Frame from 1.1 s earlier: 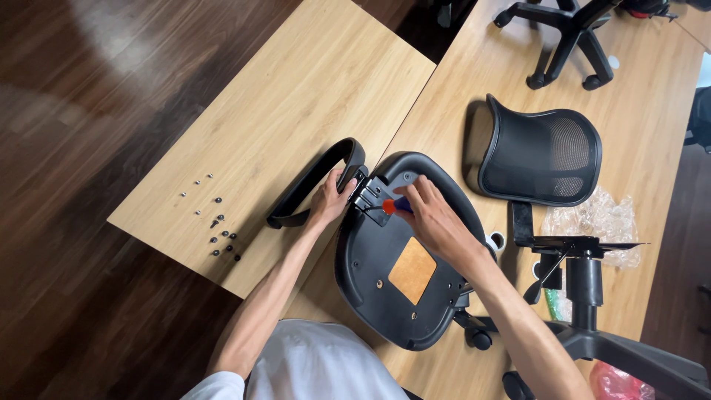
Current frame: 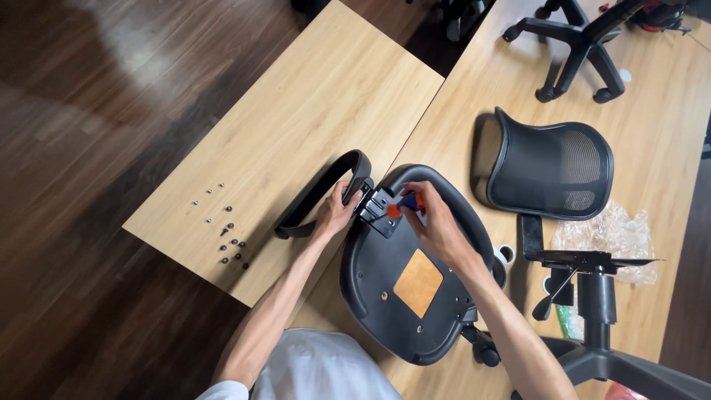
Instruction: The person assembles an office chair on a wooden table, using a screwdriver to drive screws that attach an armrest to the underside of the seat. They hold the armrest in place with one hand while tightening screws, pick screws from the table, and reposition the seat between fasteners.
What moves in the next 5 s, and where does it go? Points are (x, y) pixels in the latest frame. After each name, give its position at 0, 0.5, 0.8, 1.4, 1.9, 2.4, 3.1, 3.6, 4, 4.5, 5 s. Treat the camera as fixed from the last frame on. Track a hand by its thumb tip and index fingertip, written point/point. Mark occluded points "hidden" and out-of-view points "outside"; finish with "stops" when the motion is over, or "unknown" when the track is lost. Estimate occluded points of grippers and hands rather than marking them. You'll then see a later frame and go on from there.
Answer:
right hand: (402, 208)/(408, 187) (406, 210)/(413, 190) (406, 208)/(421, 198) (406, 217)/(404, 187) (408, 197)/(424, 199) (408, 205)/(422, 198) (400, 211)/(398, 189) (405, 210)/(407, 187) (411, 202)/(421, 187) (399, 206)/(407, 195) (406, 206)/(409, 191)

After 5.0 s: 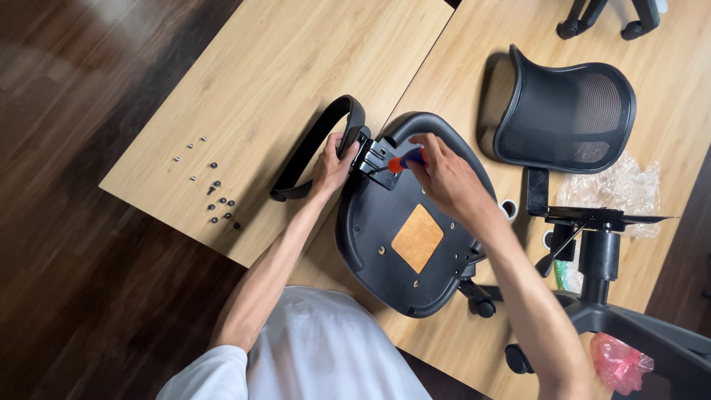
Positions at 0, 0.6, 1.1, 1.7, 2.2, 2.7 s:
red and blue screwdriver: (399, 164) (389, 143) (396, 164) (407, 168) stops
right hand: (411, 160)/(415, 142) (372, 147)/(395, 132) (391, 152)/(409, 150) (415, 168)/(431, 152) (416, 170)/(431, 153) (420, 173)/(431, 152)

